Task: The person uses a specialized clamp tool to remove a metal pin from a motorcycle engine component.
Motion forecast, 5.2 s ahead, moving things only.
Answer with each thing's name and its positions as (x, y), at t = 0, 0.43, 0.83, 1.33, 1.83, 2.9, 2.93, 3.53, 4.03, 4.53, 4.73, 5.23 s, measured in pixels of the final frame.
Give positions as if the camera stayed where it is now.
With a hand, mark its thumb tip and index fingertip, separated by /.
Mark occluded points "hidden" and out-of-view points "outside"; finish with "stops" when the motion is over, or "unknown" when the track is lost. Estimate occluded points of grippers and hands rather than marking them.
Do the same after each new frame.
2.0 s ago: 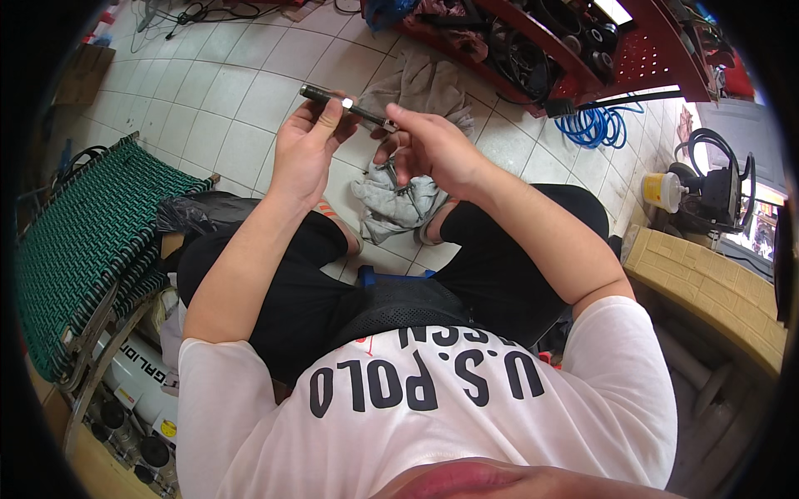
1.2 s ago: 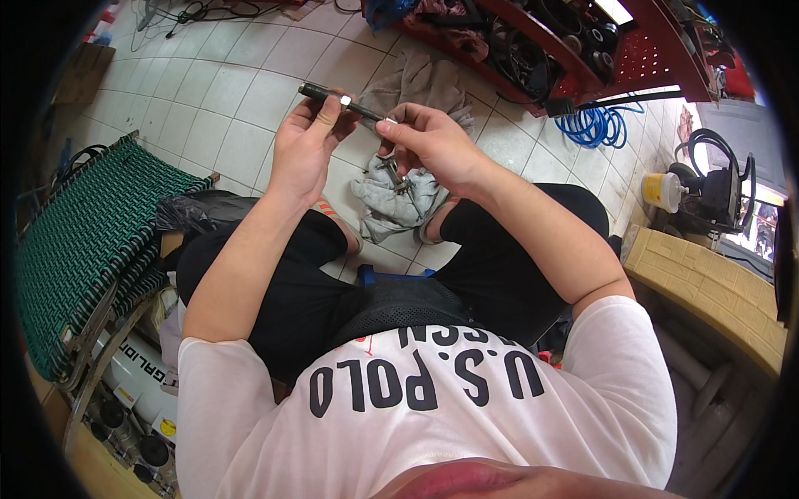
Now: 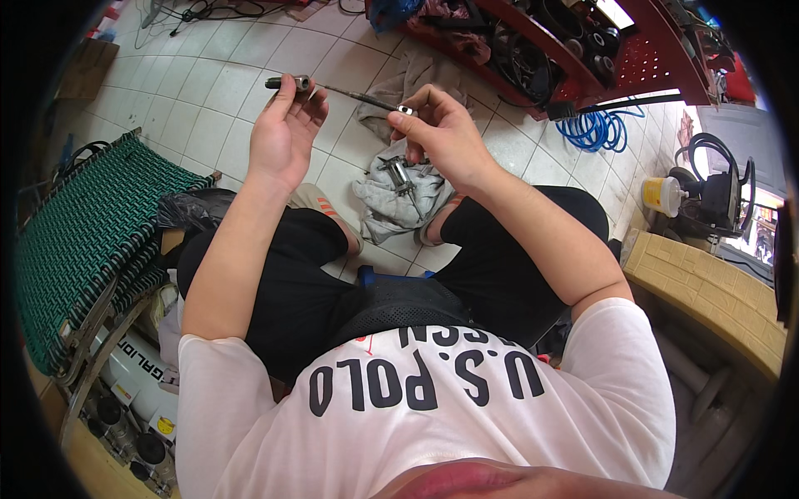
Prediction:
dark metal sleeve with hex nut: (288, 84) (298, 84) (295, 83) (296, 81) (305, 84) (300, 85) (301, 85) (304, 88) (307, 90) (323, 92) (327, 102) (334, 104)
left hand: (283, 79)/(302, 84) (282, 80)/(308, 81) (280, 80)/(308, 78) (284, 80)/(309, 77) (301, 84)/(319, 79) stops
right hand: (392, 116)/(403, 115) (407, 104)/(410, 107) (406, 105)/(408, 107) (394, 112)/(403, 115) (391, 117)/(402, 118) (391, 118)/(402, 119) (391, 118)/(403, 119) (393, 118)/(405, 121) (399, 110)/(408, 115) (391, 117)/(404, 120) (388, 121)/(399, 128) (400, 104)/(395, 146)

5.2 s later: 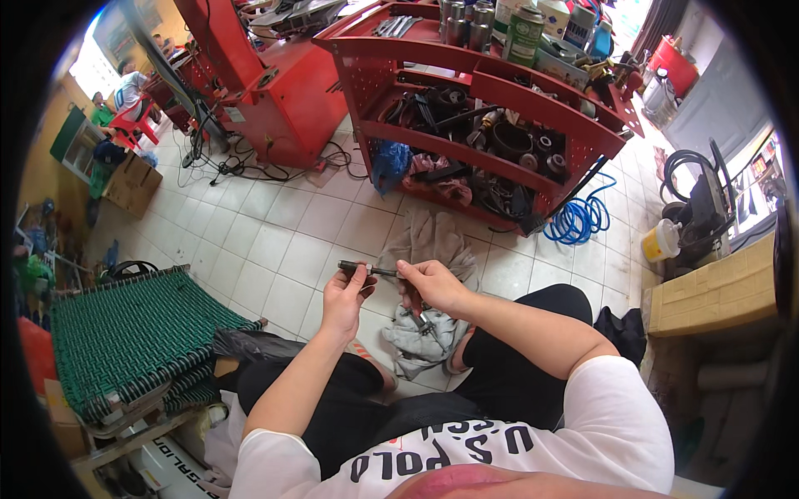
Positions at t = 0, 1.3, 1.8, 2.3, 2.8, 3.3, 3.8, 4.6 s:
dark metal sleeve with hex nut: (356, 267) (351, 266) (352, 267) (351, 265) (349, 267) (353, 266) (365, 274) (386, 289)
pin driver rod with brown handle: (395, 273) (392, 274) (391, 274) (392, 274) (392, 274) (396, 272) (398, 276) (410, 297)
left hand: (360, 267)/(364, 265) (355, 265)/(359, 266) (355, 265)/(359, 266) (356, 265)/(360, 265) (353, 265)/(358, 265) (357, 266)/(361, 262) (376, 277)/(369, 264) (391, 296)/(386, 280)
right hand: (399, 262)/(402, 293) (393, 271)/(394, 294) (395, 274)/(395, 282) (397, 271)/(399, 285) (394, 279)/(399, 282) (398, 266)/(400, 286) (401, 264)/(395, 287) (401, 271)/(412, 300)

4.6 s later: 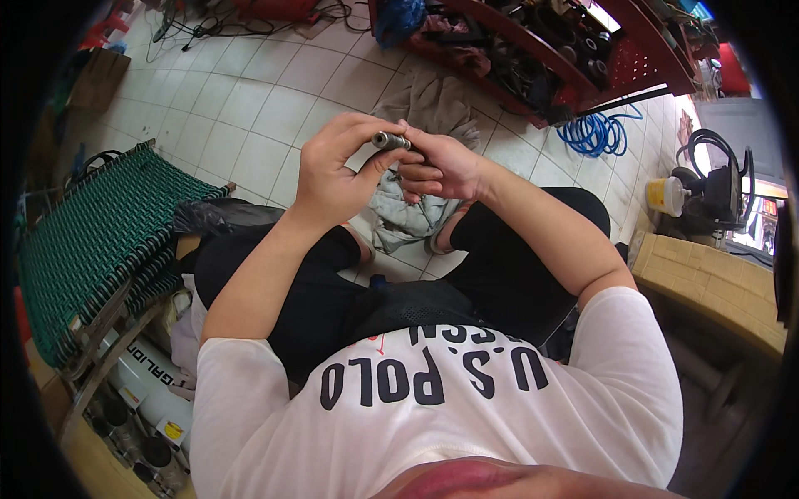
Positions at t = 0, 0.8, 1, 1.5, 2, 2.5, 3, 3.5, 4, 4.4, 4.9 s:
dark metal sleeve with hex nut: (391, 141) (339, 108) (344, 110) (343, 112) (342, 111) (342, 111) (348, 112) (390, 149) (387, 152) (392, 153) (404, 174)
pin driver rod with brown handle: (416, 157) (391, 124) (396, 127) (395, 127) (391, 124) (390, 127) (393, 126) (419, 164) hidden hidden hidden
left hand: (394, 150)/(393, 128) (352, 110)/(354, 102) (356, 113)/(360, 105) (355, 115)/(359, 107) (348, 111)/(356, 106) (348, 112)/(356, 106) (363, 117)/(363, 107) (397, 159)/(400, 139) (398, 159)/(396, 141) (401, 163)/(399, 142) (396, 176)/(407, 163)
right hand: (409, 123)/(418, 162) (399, 124)/(389, 136) (404, 123)/(393, 145) (402, 122)/(397, 145) (395, 132)/(401, 134) (395, 131)/(401, 145) (403, 121)/(398, 143) (401, 131)/(422, 171) (401, 125)/(386, 162) (401, 133)/(399, 173) (400, 143)/(419, 179)

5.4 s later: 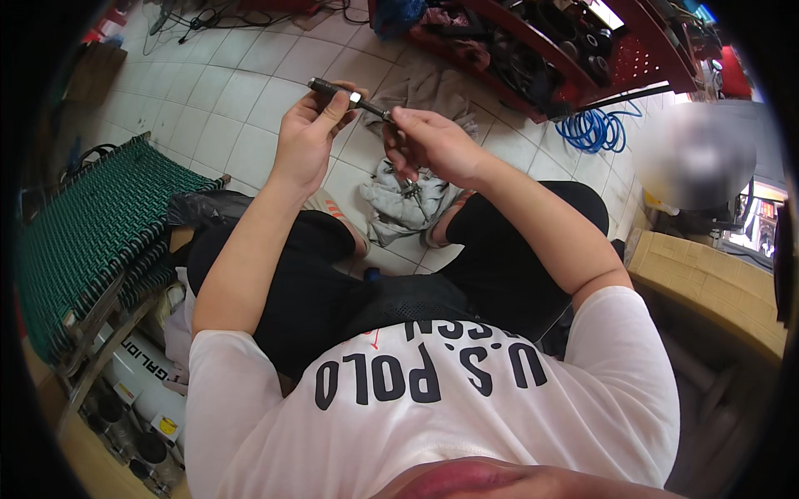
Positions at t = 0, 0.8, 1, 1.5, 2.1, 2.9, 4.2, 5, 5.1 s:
dark metal sleeve with hex nut: (335, 91) (373, 100) (416, 110) (469, 107) (505, 140) (510, 156) (544, 93) (462, 63) (451, 69)
pin driver rod with brown handle: (385, 116) (405, 121) hidden hidden hidden (528, 166) (580, 97) (503, 74) (492, 77)
silver clamp tool with handle: hidden hidden hidden hidden hidden hidden (335, 37) (376, 93) (377, 94)
left hand: (341, 94)/(352, 88) (385, 99)/(386, 100) (427, 114)/(425, 116) (413, 167)/(392, 141) (405, 180)/(390, 151) (451, 161)/(433, 136) outside/(362, 13) (416, 91)/(383, 53) (417, 91)/(381, 51)
right hand: (397, 106)/(395, 145) (407, 128)/(404, 126) (428, 139)/(432, 128) (487, 126)/(493, 116) (518, 162)/(523, 139) (520, 173)/(527, 159) (568, 115)/(571, 90) (483, 82)/(489, 59) (473, 89)/(479, 64)

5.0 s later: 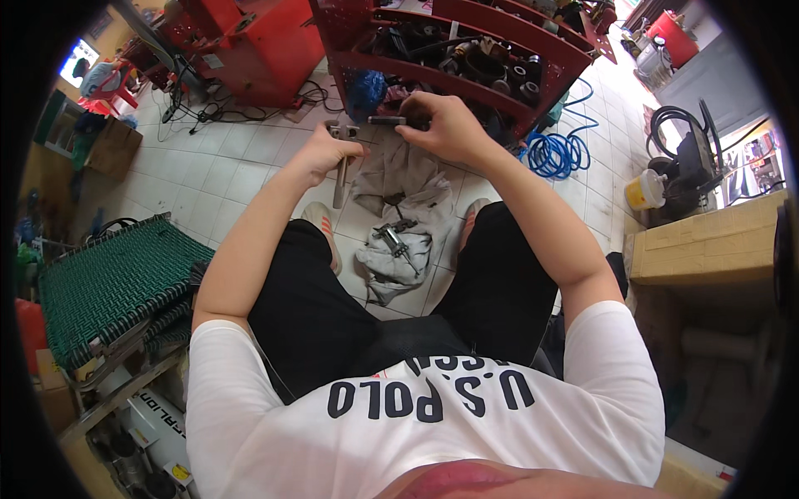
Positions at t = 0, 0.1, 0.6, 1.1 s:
dark metal sleeve with hex nut: (387, 121) (381, 128) (373, 135) (379, 137)
pin driver rod with brown handle: (418, 120) (411, 125) (397, 137) hidden
left hand: (369, 152)/(344, 130) (369, 152)/(343, 128) (373, 151)/(339, 127) (366, 148)/(327, 119)
right hand: (404, 130)/(406, 113) (399, 137)/(400, 118) (390, 146)/(391, 128) (387, 138)/(395, 149)

